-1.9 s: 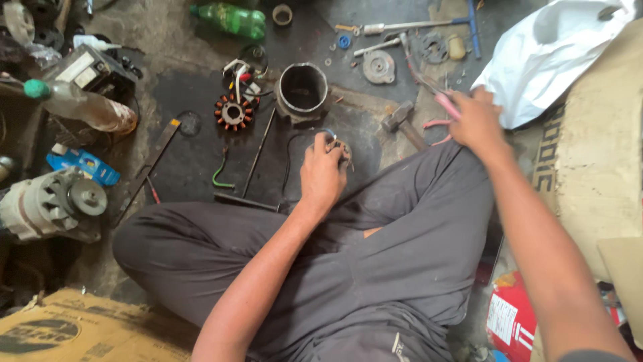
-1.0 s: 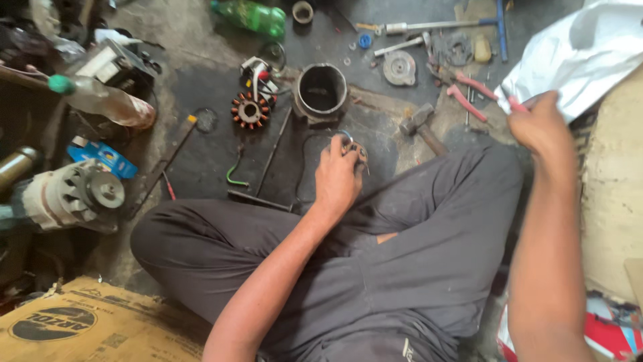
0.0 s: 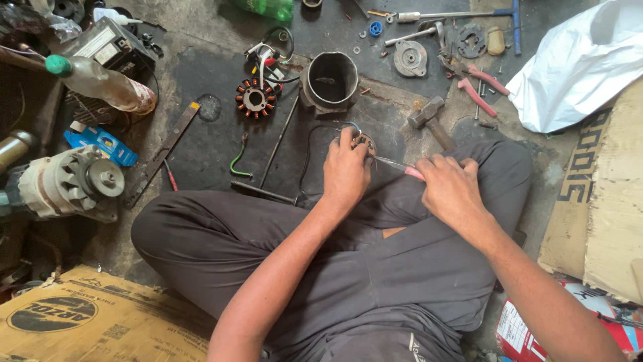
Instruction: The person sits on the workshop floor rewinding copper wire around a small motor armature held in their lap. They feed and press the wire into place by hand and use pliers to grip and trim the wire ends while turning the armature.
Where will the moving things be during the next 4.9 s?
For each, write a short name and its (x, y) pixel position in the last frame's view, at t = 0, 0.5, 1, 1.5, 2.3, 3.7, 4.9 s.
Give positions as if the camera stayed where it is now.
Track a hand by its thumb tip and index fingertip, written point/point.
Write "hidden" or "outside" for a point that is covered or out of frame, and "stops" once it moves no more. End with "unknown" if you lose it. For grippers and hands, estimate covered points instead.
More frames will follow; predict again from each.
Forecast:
pink-handled needle-nose pliers: (406, 169) (405, 173) (426, 170) (403, 168) (405, 170) (436, 136) (436, 136)
right hand: (432, 179)/(420, 168) (430, 189)/(413, 180) (434, 186)/(429, 173) (409, 177)/(415, 166) (417, 175)/(422, 184) (380, 159)/(380, 157) (379, 152)/(382, 148)

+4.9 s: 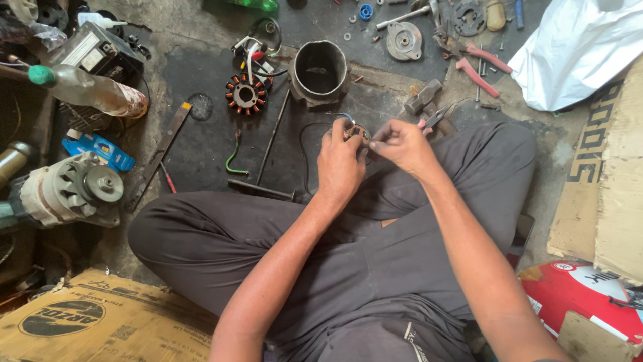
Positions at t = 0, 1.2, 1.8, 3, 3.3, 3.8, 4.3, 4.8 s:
pink-handled needle-nose pliers: (432, 121) (432, 121) (420, 123) (404, 151) (400, 150) (400, 149) (403, 143) (405, 178)
thin red insulated wire: (303, 153) (303, 153) (303, 153) (331, 151) (328, 149) (338, 140) stops
left hand: (365, 151)/(361, 143) (364, 152)/(360, 138) (378, 172)/(366, 159) (391, 162)/(387, 156) (388, 158)/(382, 154) (382, 153)/(379, 154) (370, 149)/(378, 155) (376, 152)/(370, 151)
right hand: (373, 143)/(376, 138) (385, 150)/(393, 128) (395, 130)/(414, 127) (412, 159)/(412, 140) (404, 158)/(413, 150) (403, 157)/(412, 151) (414, 154)/(416, 137) (427, 202)/(409, 199)

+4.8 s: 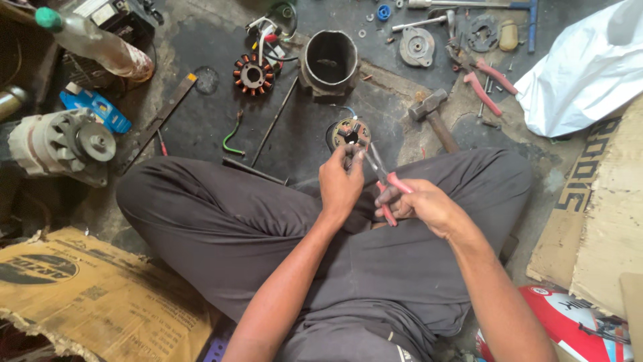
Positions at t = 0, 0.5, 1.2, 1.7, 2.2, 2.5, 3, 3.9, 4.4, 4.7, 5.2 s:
pink-handled needle-nose pliers: (387, 181) (385, 167) (380, 160) (390, 189) (418, 209) (564, 198) (498, 212) (428, 226) (432, 211) (415, 232) (433, 227)
thin red insulated wire: (328, 139) (326, 139) (326, 137) (350, 171) (388, 195) (406, 169) (451, 200) (409, 212) (404, 197) (409, 197) (421, 210)
left hand: (362, 151)/(357, 150) (360, 148)/(358, 147) (361, 153)/(360, 149) (337, 183)/(342, 175) (366, 213)/(371, 197) (264, 179)/(268, 160) (434, 210)/(437, 212) (412, 229)/(380, 227) (420, 223)/(396, 222) (399, 227)/(404, 204) (418, 217)/(408, 214)
right hand: (404, 206)/(388, 202) (399, 197)/(386, 192) (393, 189)/(383, 179) (401, 226)/(378, 202) (420, 248)/(410, 217) (525, 241)/(529, 207) (477, 266)/(465, 227) (442, 277)/(420, 234) (434, 258)/(425, 211) (422, 265)/(413, 231) (445, 278)/(421, 233)

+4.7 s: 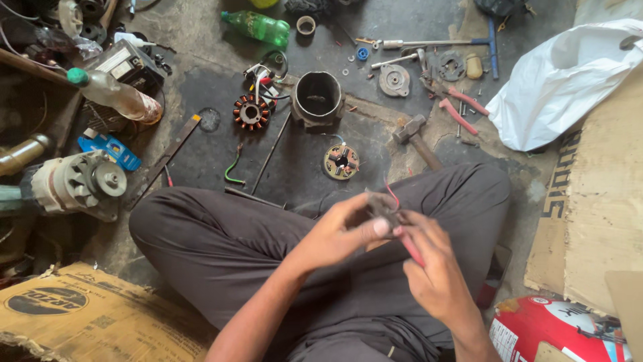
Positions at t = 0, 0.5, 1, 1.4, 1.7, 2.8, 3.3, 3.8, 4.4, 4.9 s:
pink-handled needle-nose pliers: (402, 234) (421, 232) (417, 221) (441, 211) (389, 217) (429, 223) (422, 218) (439, 219) (470, 195) (527, 203)
thin red insulated wire: (392, 201) (404, 213) (402, 202) (409, 193) (360, 236) (366, 181) (418, 195) (413, 207) (407, 206) (420, 220)
left hand: (385, 227)/(389, 208) (400, 217)/(393, 216) (400, 216)/(398, 202) (381, 207)/(373, 234) (341, 183)/(360, 166) (403, 206)/(409, 192) (410, 209)/(418, 198) (420, 219)/(388, 219) (412, 242)/(430, 180) (395, 236)/(396, 223)
right hand: (411, 264)/(400, 234) (436, 279)/(411, 239) (423, 252)/(414, 231) (431, 233)/(429, 207) (394, 247)/(384, 225) (434, 268)/(424, 219) (436, 248)/(430, 224) (448, 269)/(434, 240) (426, 220)/(444, 200) (467, 216)/(494, 219)

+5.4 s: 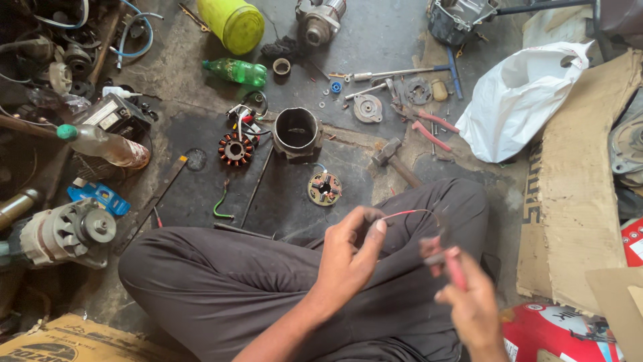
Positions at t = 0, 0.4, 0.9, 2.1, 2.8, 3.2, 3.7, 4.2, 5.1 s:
pink-handled needle-nose pliers: (449, 255) (423, 261) (428, 250) (446, 246) (423, 255) (424, 254) (473, 220) (436, 248) (489, 222)
thin red insulated wire: (402, 213) (357, 229) (406, 242) (417, 233) (405, 281) (403, 310) (404, 308) (414, 292) (418, 302)
left hand: (382, 223)/(384, 223) (414, 272)/(400, 261) (411, 249)/(377, 259) (402, 241)/(385, 252) (413, 255)/(410, 258) (410, 263)/(404, 253) (415, 238)/(391, 236) (423, 247)/(429, 231) (417, 255)/(401, 248)
right hand: (441, 291)/(436, 244) (433, 299)/(416, 264) (428, 294)/(422, 248) (443, 274)/(443, 237) (441, 292)/(417, 262) (437, 292)/(419, 259) (452, 270)/(454, 232) (452, 281)/(443, 252) (487, 247)/(487, 226)

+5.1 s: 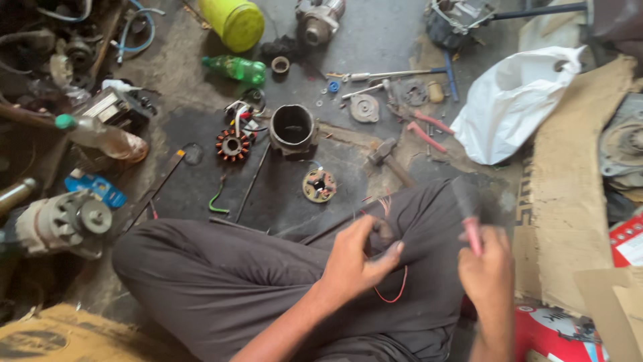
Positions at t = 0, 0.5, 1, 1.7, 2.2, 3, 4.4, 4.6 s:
pink-handled needle-nose pliers: (470, 221) (443, 236) (443, 236) (443, 236) (443, 236) (443, 236) (443, 236) hidden
thin red insulated wire: (394, 294) (388, 300) (382, 257) (491, 329) (543, 338) (534, 303) (329, 224) (323, 221)
left hand: (395, 249)/(381, 242) (385, 244)/(383, 244) (351, 261)/(355, 268) (451, 348)/(442, 324) outside/(515, 358) (459, 302)/(511, 289) (306, 241)/(313, 227) (302, 234)/(291, 232)
right hand: (466, 244)/(468, 225) (399, 274)/(393, 252) (422, 257)/(433, 240) (559, 356)/(528, 322) (567, 318)/(597, 310) (601, 345)/(613, 304) (352, 222)/(351, 210) (354, 218)/(348, 206)

